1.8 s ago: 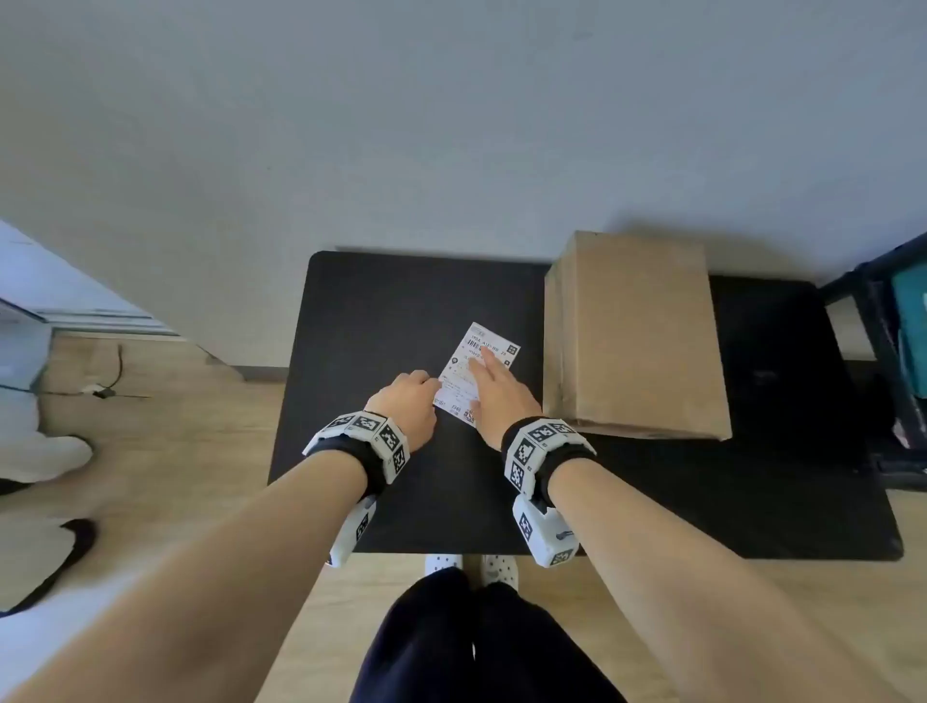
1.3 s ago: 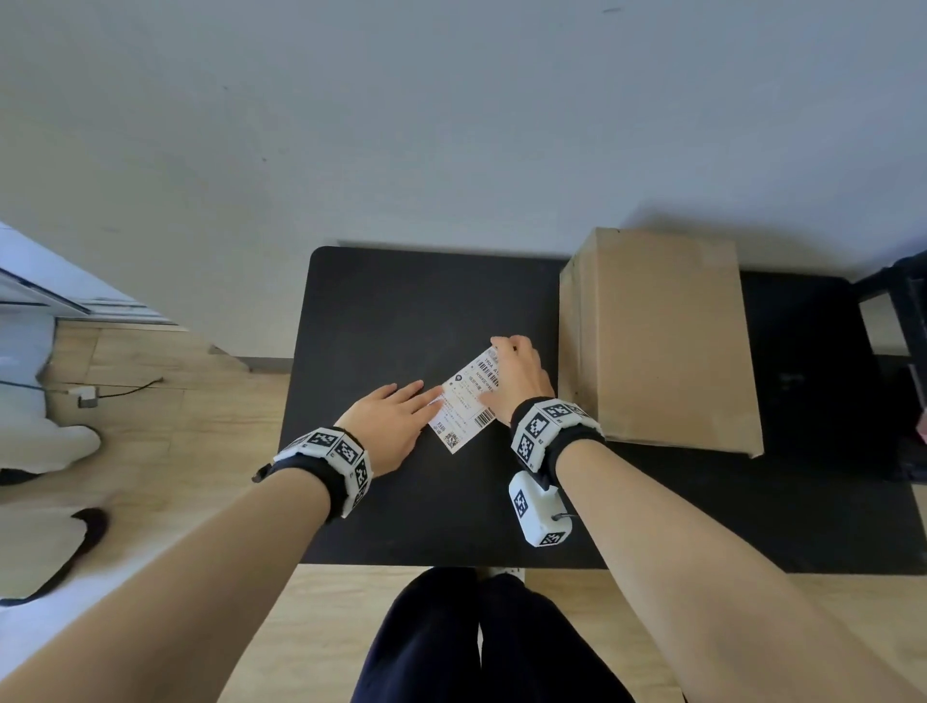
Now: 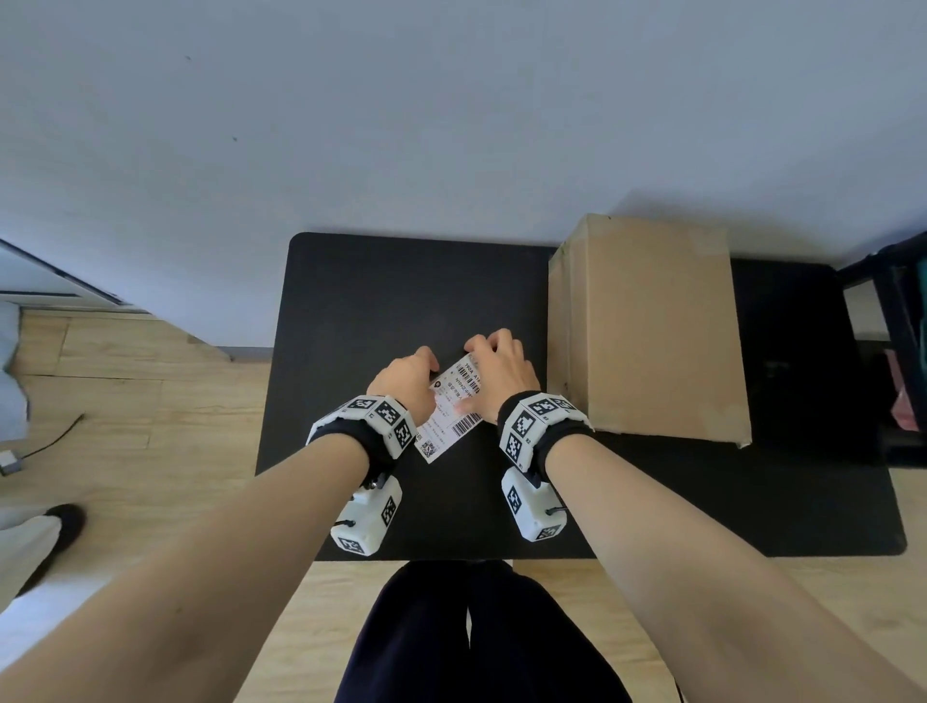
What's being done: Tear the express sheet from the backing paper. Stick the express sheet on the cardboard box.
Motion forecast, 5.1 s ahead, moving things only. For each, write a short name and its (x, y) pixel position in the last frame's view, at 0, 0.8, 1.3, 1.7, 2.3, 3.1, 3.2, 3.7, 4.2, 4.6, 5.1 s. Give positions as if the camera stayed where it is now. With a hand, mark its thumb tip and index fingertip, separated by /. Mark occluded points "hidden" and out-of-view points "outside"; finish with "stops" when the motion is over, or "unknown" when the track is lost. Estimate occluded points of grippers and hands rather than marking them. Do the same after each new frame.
white printed shipping label: (452, 407) (446, 403) (453, 386) (502, 367) (540, 323) (542, 329) (544, 318) (591, 280) (634, 274) (653, 283) (629, 286)
blank white backing paper: hidden hidden hidden hidden (525, 318) (525, 322) (526, 313) (512, 284) (492, 305) (439, 361) (471, 359)
left hand: (427, 385)/(433, 366) (443, 367)/(441, 369) (467, 325)/(449, 322) (475, 292)/(465, 299) (529, 245)/(535, 257) (536, 264)/(552, 286) (522, 273)/(541, 297) (457, 299)/(465, 312) (419, 322)/(434, 336) (458, 336)/(460, 356) (458, 347)/(470, 361)
right hand: (459, 406)/(469, 348) (465, 360)/(457, 362) (462, 325)/(458, 324) (500, 291)/(501, 282) (530, 255)/(522, 246) (567, 258)/(551, 259) (576, 254)/(560, 254) (633, 244)/(616, 243) (714, 244)/(693, 240) (719, 255)/(707, 253) (695, 260)/(677, 253)

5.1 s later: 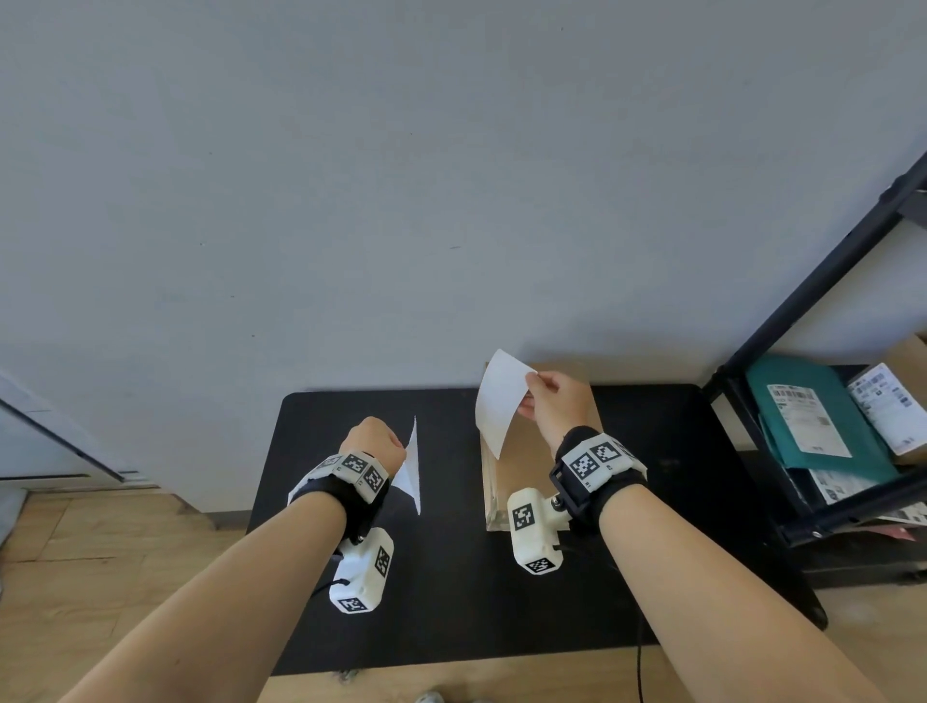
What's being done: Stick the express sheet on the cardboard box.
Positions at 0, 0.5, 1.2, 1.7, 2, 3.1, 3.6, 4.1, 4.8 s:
white printed shipping label: (501, 400) (490, 395) (475, 383) (490, 378) (523, 383) (548, 426) stops
left hand: (392, 454)/(402, 465) (425, 422)/(419, 426) (485, 405)/(464, 389) (465, 367)/(465, 365) (492, 384)/(494, 379) (527, 424)/(510, 406) (530, 428)/(512, 403) (522, 477)/(492, 400) (522, 486)/(492, 402)
right hand: (534, 379)/(528, 377) (519, 371)/(512, 371) (500, 362)/(494, 364) (531, 351)/(521, 370) (549, 384)/(552, 387) (565, 428)/(574, 418) (566, 428)/(576, 420) (550, 417)/(553, 386) (527, 473)/(517, 435)

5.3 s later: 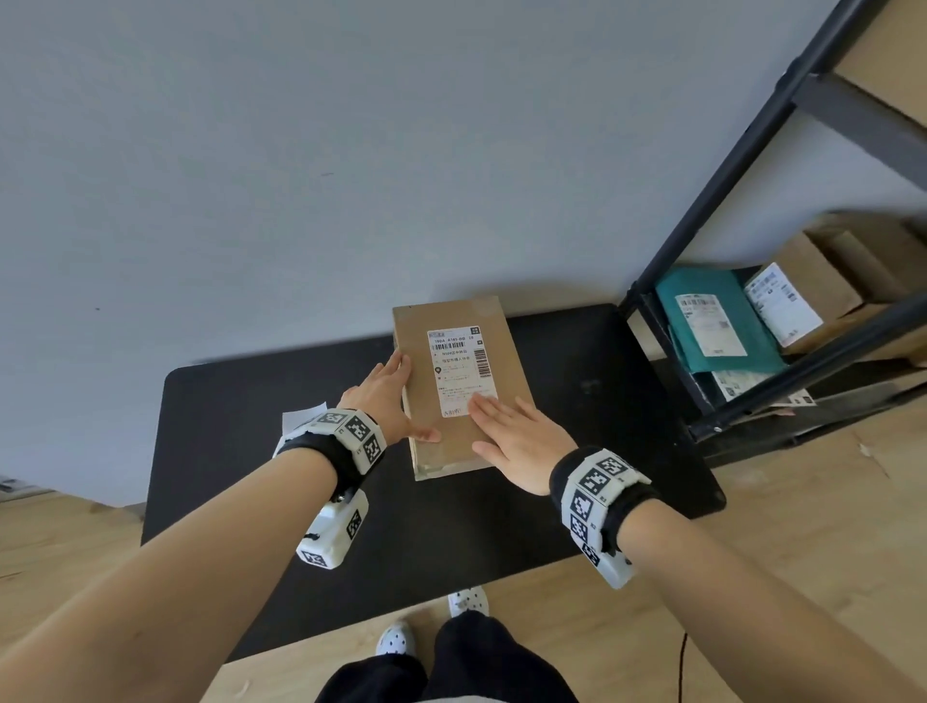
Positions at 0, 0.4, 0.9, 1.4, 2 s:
right hand: (473, 442)/(468, 399) (483, 415)/(481, 377) (448, 366)/(449, 333) (430, 365)/(428, 333) (437, 404)/(432, 365)

